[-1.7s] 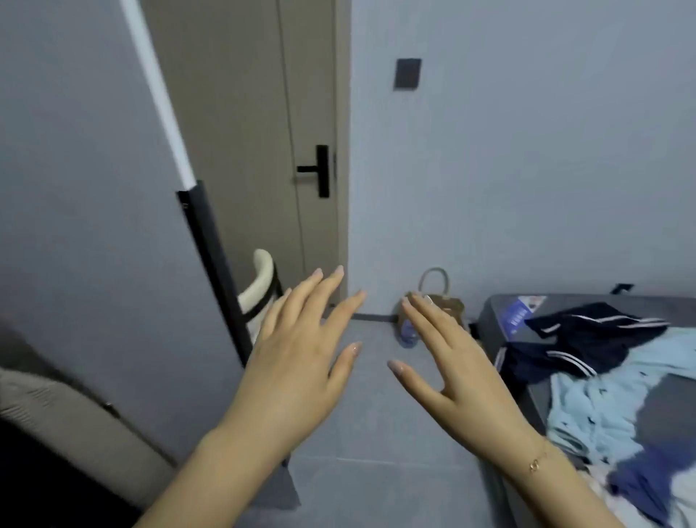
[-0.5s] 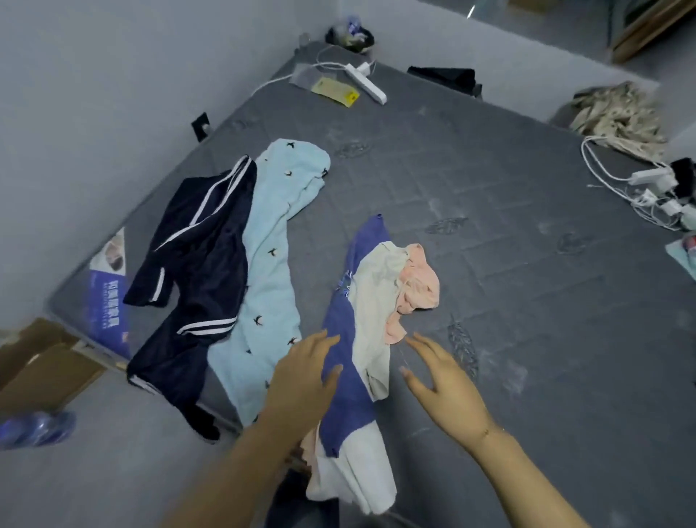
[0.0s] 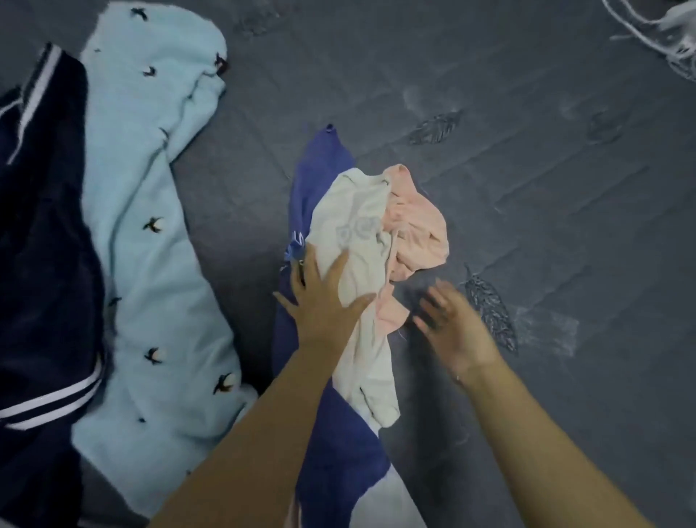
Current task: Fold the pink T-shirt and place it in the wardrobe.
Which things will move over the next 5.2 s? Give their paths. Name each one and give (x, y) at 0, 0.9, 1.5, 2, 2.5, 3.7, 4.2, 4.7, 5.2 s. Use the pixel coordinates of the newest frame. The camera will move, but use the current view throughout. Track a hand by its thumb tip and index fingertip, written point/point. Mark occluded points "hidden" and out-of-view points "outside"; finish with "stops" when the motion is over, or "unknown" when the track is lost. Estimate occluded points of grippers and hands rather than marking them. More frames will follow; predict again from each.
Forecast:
pink T-shirt with dog print: (413, 234) (500, 350) (633, 492) outside outside hidden hidden hidden outside
left hand: (374, 292)/(348, 248) (334, 290)/(318, 267) (595, 375)/(579, 360) (649, 412)/(638, 423) outside unknown
right hand: (433, 284)/(427, 282) (568, 370)/(554, 361) outside outside outside unknown

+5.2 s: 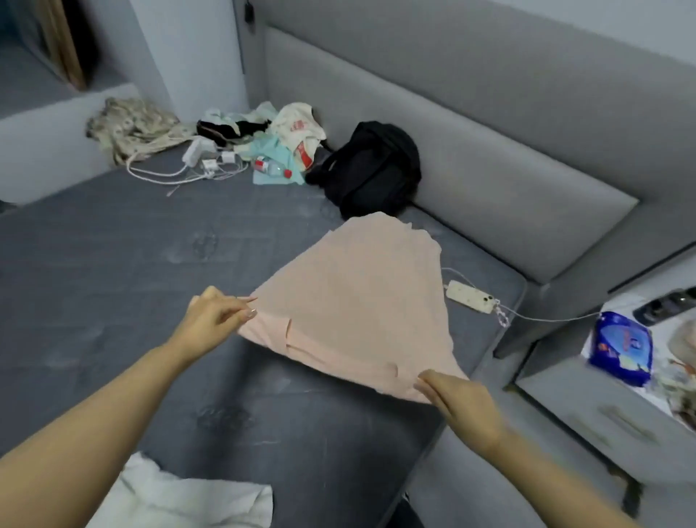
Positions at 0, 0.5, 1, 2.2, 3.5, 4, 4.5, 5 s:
pink T-shirt with dog print: (364, 305) (317, 364) (318, 366) (336, 358) (332, 353) (329, 346) (330, 345) (329, 322)
left hand: (253, 310)/(252, 318) (211, 447)/(210, 451) (248, 484)/(244, 452) (378, 490)/(380, 489) (409, 397)/(393, 386) (422, 415)/(408, 396) (412, 363)/(394, 346) (357, 279)/(350, 273)
right hand: (417, 383)/(423, 389) (345, 526)/(320, 503) outside (418, 414)/(439, 411) (409, 294)/(409, 298) (424, 280)/(429, 284) (430, 275)/(433, 281) (417, 280)/(424, 282)

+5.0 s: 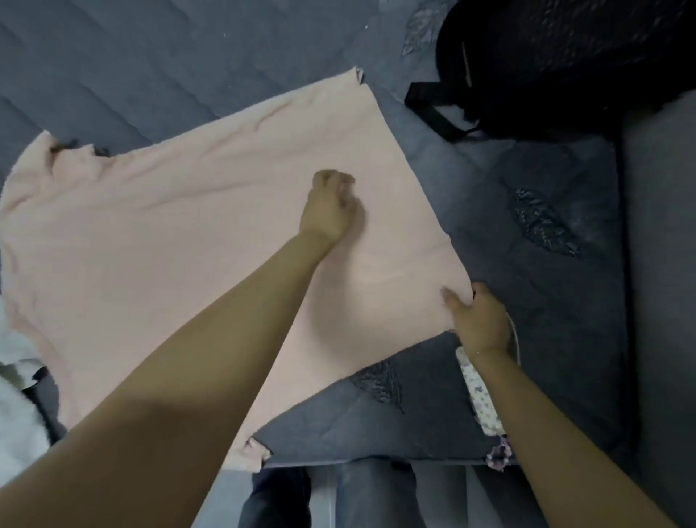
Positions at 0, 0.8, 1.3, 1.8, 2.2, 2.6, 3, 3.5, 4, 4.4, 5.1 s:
pink T-shirt with dog print: (234, 240) (294, 266) (260, 220) (237, 265) (217, 272) (194, 266) (203, 237) (186, 242) (157, 258) (132, 258) (164, 249)
left hand: (347, 203)/(350, 183) (330, 38)/(329, 34) (383, 205)/(375, 169) (320, 362)/(327, 356) (258, 403)/(264, 407) (219, 397)/(214, 414) (203, 296)/(194, 303) (184, 382)/(178, 377) (134, 418)/(121, 448) (42, 372)/(51, 367) (66, 426)/(68, 430)
right hand: (444, 286)/(459, 294) (455, 292)/(474, 318) (460, 289)/(458, 298) (449, 301)/(448, 302) (458, 306)/(450, 309) (453, 275)/(445, 284) (410, 195)/(400, 200) (310, 310)/(298, 308) (193, 376)/(196, 379) (84, 299)/(86, 305) (233, 347)/(229, 355)

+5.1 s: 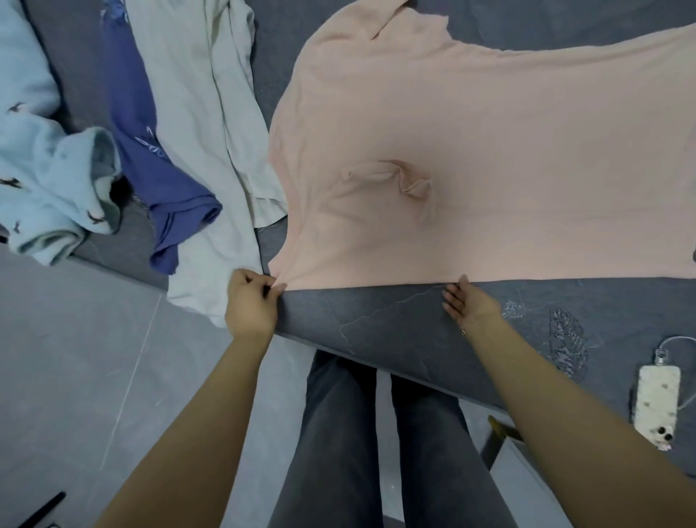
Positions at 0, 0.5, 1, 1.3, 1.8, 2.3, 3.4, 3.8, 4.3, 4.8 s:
pink T-shirt with dog print: (478, 163) (486, 166) (493, 166) (489, 159) (485, 159) (484, 161) (509, 160) (517, 167) (515, 152) (512, 161)
left hand: (279, 283)/(275, 287) (292, 286)/(282, 301) (354, 215)/(329, 193) (337, 186)/(333, 195) (373, 162)/(348, 174) (316, 252)/(341, 247) (527, 224)/(531, 200) (547, 215)/(550, 221) (571, 154)/(572, 145) (534, 80)/(518, 45)
right hand: (458, 278)/(446, 283) (512, 278)/(507, 285) (438, 221)/(451, 201) (427, 187)/(434, 182) (423, 191)/(438, 185) (438, 262)/(424, 249) (648, 252)/(662, 238) (683, 257)/(679, 266) (677, 197)/(680, 181) (650, 72)/(657, 28)

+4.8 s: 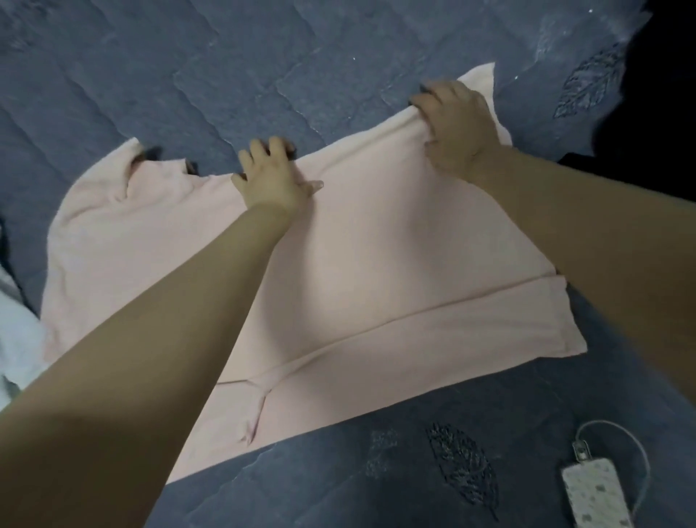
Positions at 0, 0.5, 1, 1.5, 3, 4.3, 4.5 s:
pink T-shirt with dog print: (321, 272) (312, 283) (309, 327) (312, 331) (240, 349) (274, 344) (294, 337)
left hand: (319, 179)/(288, 152) (296, 190)/(280, 182) (314, 318)/(325, 308) (346, 277)/(335, 237) (52, 350)/(60, 340) (83, 380)/(72, 388) (114, 391)/(133, 410)
right hand: (433, 139)/(419, 96) (494, 95)/(489, 88) (559, 251)/(541, 253) (416, 263)/(398, 228) (197, 325)/(200, 312) (213, 332)/(220, 316) (260, 344)/(259, 353)

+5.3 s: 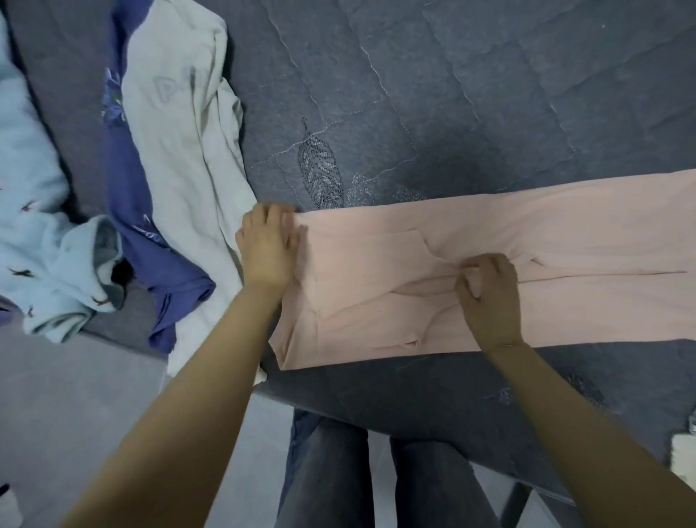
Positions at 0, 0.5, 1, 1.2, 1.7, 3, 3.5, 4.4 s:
pink T-shirt with dog print: (489, 270) (486, 270) (467, 270) (470, 270) (483, 267) (518, 269) (554, 280) (563, 289)
left hand: (296, 228)/(287, 212) (286, 200)/(281, 205) (267, 191)/(264, 196) (294, 190)/(296, 190) (439, 236)/(448, 208) (545, 272)/(555, 252) (684, 208)/(680, 178) (646, 209)/(678, 199)
right hand: (462, 280)/(462, 269) (434, 253)/(429, 234) (430, 188)/(441, 188) (450, 184)/(447, 183) (553, 205)/(566, 175) outside (689, 343)/(685, 348) outside

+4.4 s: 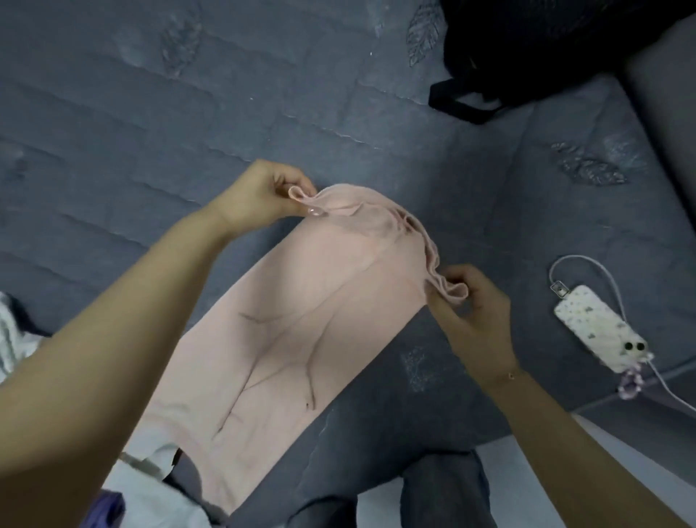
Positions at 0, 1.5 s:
pink T-shirt with dog print: (299, 321) (203, 434)
left hand: (315, 219)/(316, 205) (91, 471)/(98, 476)
right hand: (426, 289)/(433, 289) (276, 496)/(254, 495)

